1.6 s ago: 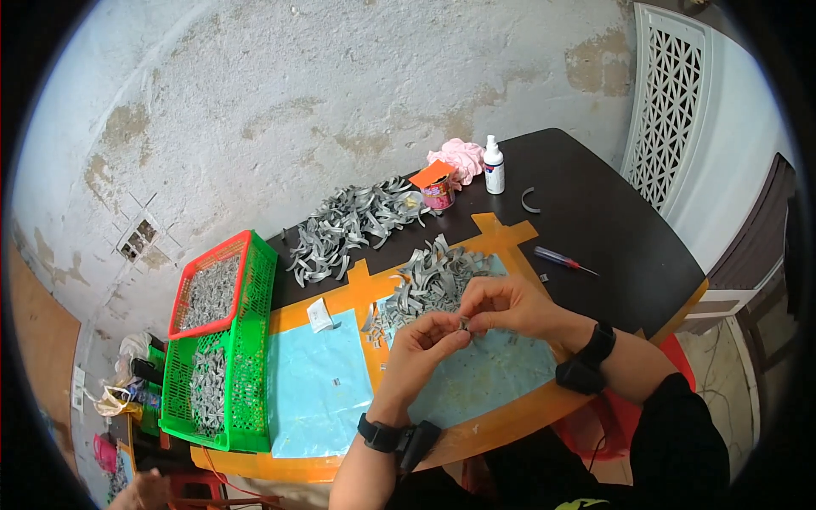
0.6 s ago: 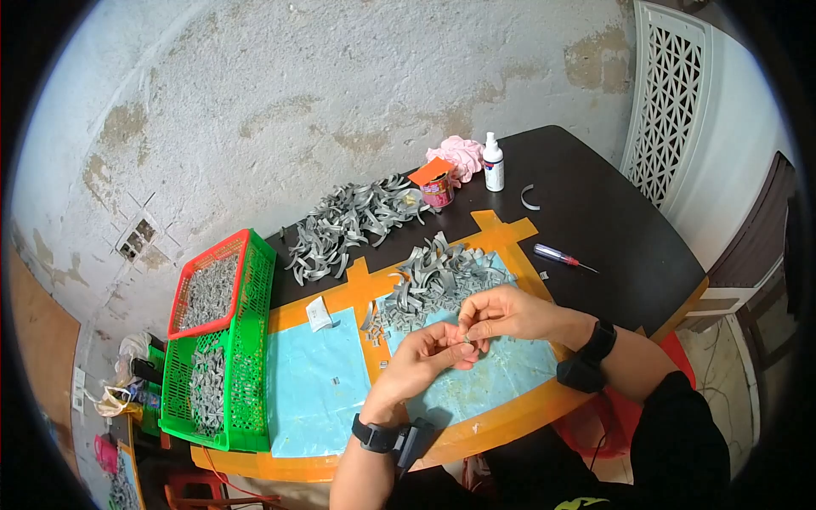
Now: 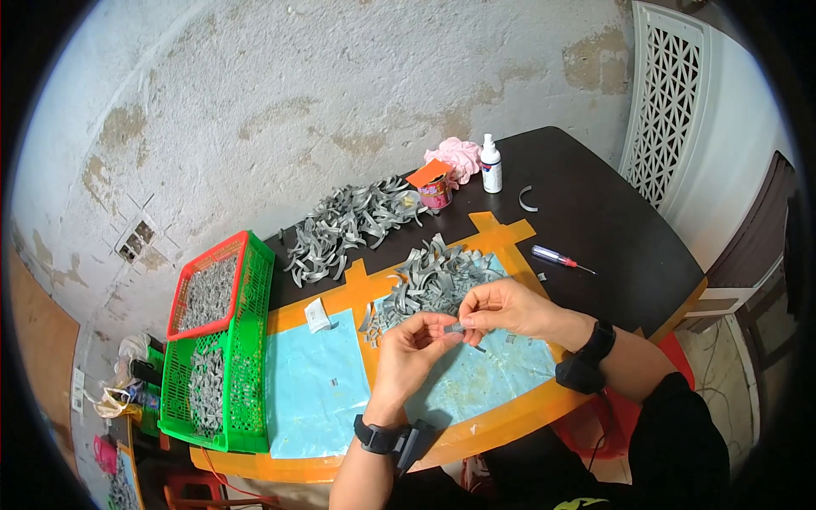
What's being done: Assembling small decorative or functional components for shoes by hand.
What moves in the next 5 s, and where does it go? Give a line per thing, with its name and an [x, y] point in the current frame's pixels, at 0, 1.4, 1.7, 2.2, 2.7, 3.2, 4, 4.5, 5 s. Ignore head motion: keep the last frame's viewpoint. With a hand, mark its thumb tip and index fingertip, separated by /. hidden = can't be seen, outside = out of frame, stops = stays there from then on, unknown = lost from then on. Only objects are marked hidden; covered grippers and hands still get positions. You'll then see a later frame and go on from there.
left hand: [459, 336]/[456, 320] [457, 336]/[453, 323] [457, 337]/[452, 323] [458, 345]/[453, 332] [462, 345]/[458, 334] [461, 336]/[455, 325] [452, 322]/[440, 307] [449, 319]/[445, 310] [461, 326]/[469, 330]
right hand: [470, 322]/[465, 323] [469, 326]/[471, 307] [469, 326]/[471, 308] [468, 336]/[470, 316] [469, 337]/[470, 317] [465, 329]/[476, 316] [461, 335]/[455, 319] [471, 332]/[467, 317] [475, 333]/[469, 322]

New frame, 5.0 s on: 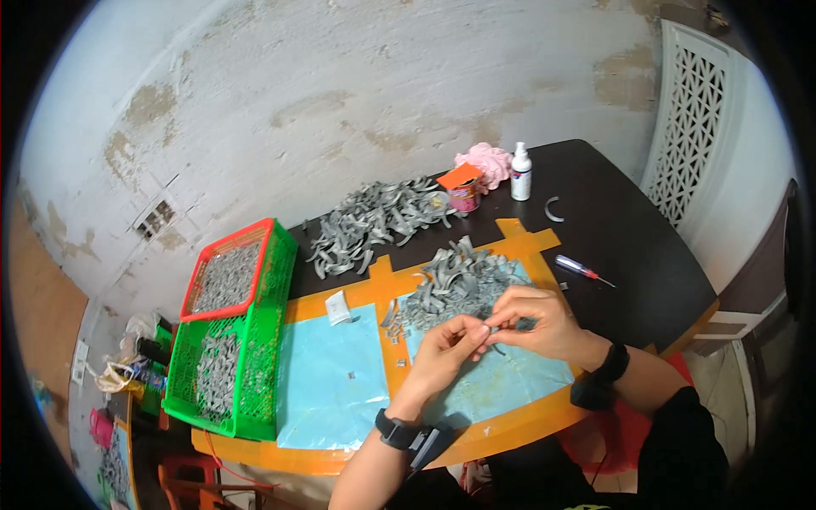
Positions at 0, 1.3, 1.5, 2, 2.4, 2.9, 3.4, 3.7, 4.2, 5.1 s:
small grey clip: hidden hidden hidden hidden hidden hidden [471, 329] [479, 334] stops
left hand: [485, 328]/[492, 332] [410, 326]/[400, 311] [392, 326]/[382, 311] [460, 337]/[460, 333] [462, 344]/[461, 339] [411, 335]/[405, 329] [467, 331]/[473, 321] [472, 334]/[478, 326] [478, 343]/[483, 336] [476, 339]/[480, 332]
right hand: [498, 336]/[493, 324] [502, 320]/[498, 316] [499, 324]/[495, 321] [490, 335]/[476, 325] [495, 335]/[489, 326] [500, 326]/[497, 320] [497, 329]/[486, 322] [495, 332]/[484, 327] [497, 340]/[485, 326] [494, 339]/[487, 319]

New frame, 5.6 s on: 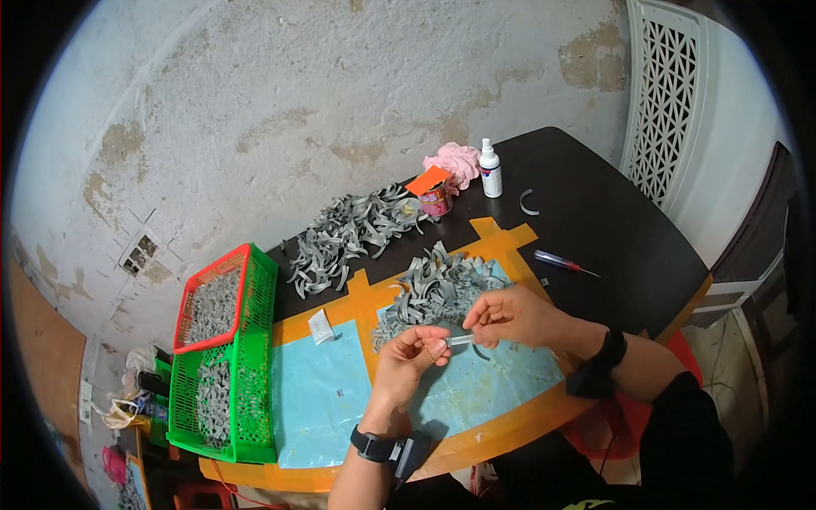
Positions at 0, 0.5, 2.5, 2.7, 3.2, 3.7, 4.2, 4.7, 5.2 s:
small grey clip: [446, 343] [456, 344] [461, 344] [463, 343] [462, 339] [460, 343] [464, 340] [461, 350] [463, 355]
left hand: [446, 342]/[450, 333] [449, 344]/[453, 335] [457, 347]/[462, 336] [457, 346]/[462, 335] [455, 343]/[458, 332] [453, 345]/[460, 334] [454, 343]/[461, 333] [458, 350]/[459, 344] [461, 356]/[463, 349]
right hand: [479, 336]/[469, 326] [484, 345]/[467, 338] [479, 337]/[478, 329] [478, 335]/[477, 328] [478, 328]/[472, 326] [478, 333]/[464, 322] [473, 333]/[468, 323] [487, 343]/[468, 338] [490, 361]/[481, 361]

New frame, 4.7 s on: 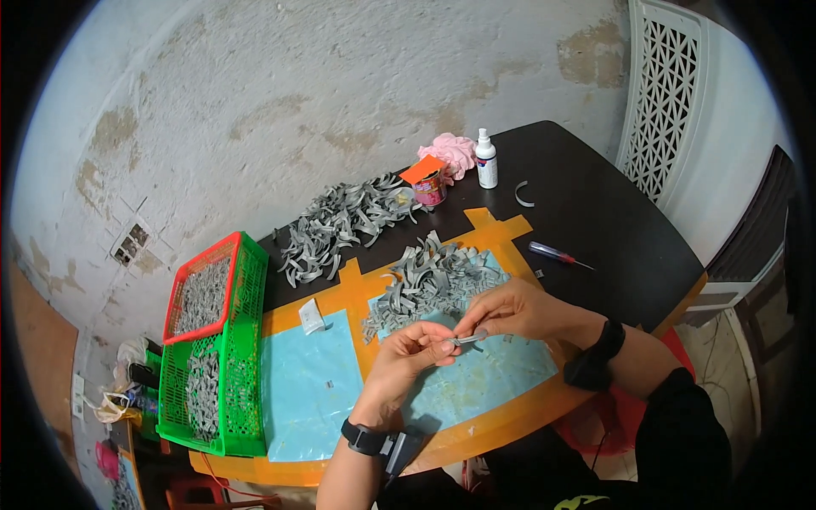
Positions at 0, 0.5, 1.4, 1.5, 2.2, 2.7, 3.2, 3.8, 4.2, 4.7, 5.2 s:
curved grey plastic strip: [467, 339] [463, 348] [466, 349] [466, 349] [464, 345] [464, 348] [454, 340] [466, 356] [466, 355] [456, 348] [465, 344]
left hand: [450, 342]/[452, 335] [453, 348]/[456, 340] [461, 350]/[460, 343] [461, 350]/[460, 343] [452, 343]/[451, 341] [459, 355]/[459, 331] [456, 347]/[457, 332] [464, 353]/[469, 345] [465, 357]/[468, 347] [462, 353]/[457, 340] [453, 341]/[457, 333]
right hand: [480, 334]/[461, 329] [484, 353]/[474, 353] [474, 348]/[470, 343] [474, 347]/[470, 343] [472, 343]/[472, 341] [477, 345]/[475, 345] [477, 337]/[466, 328] [475, 353]/[473, 345] [477, 351]/[470, 346] [471, 344]/[461, 342] [472, 345]/[463, 328]

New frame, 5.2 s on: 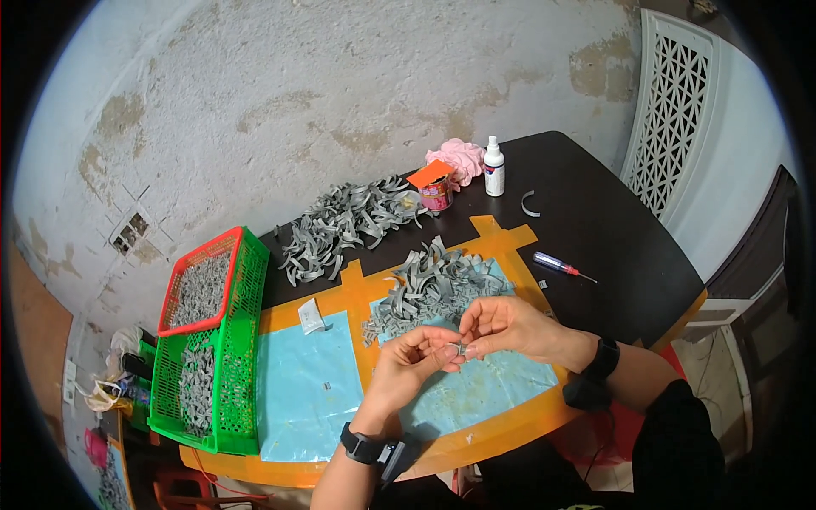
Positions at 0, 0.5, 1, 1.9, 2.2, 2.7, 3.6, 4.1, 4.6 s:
left hand: [455, 349]/[460, 341] [463, 361]/[463, 344] [465, 361]/[463, 343] [471, 367]/[470, 351] [468, 363]/[464, 348] [465, 360]/[462, 347] [466, 365]/[457, 359] [462, 359]/[453, 354] [462, 357]/[460, 354]

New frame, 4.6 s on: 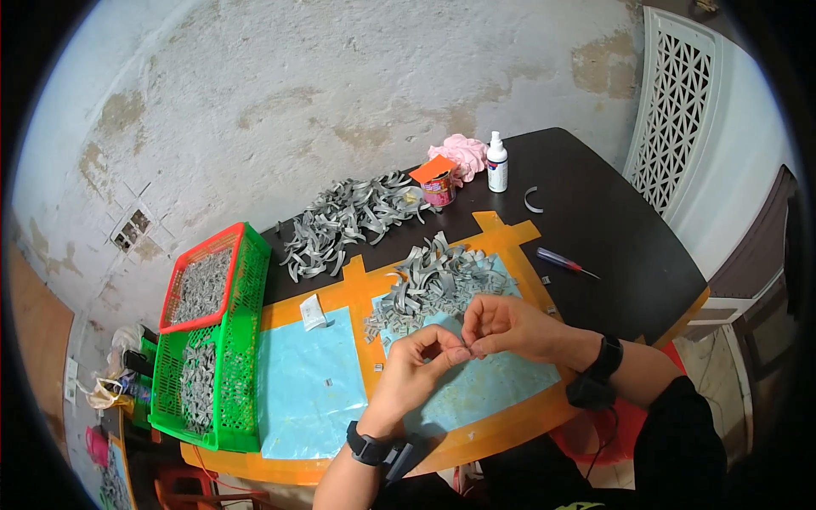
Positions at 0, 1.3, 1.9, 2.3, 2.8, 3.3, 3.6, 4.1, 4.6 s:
left hand: [465, 353]/[463, 349] [315, 307]/[311, 291] [420, 312]/[426, 301] [415, 322]/[421, 313] [426, 333]/[427, 321] [440, 323]/[444, 313] [426, 321]/[431, 304] [430, 343]/[433, 327] [434, 369]/[437, 359]
right hand: [478, 353]/[473, 332] [486, 313]/[483, 308] [483, 327]/[480, 321] [478, 322]/[473, 314] [461, 329]/[446, 311] [465, 326]/[461, 315] [469, 324]/[468, 316] [472, 329]/[461, 321] [470, 337]/[462, 331]

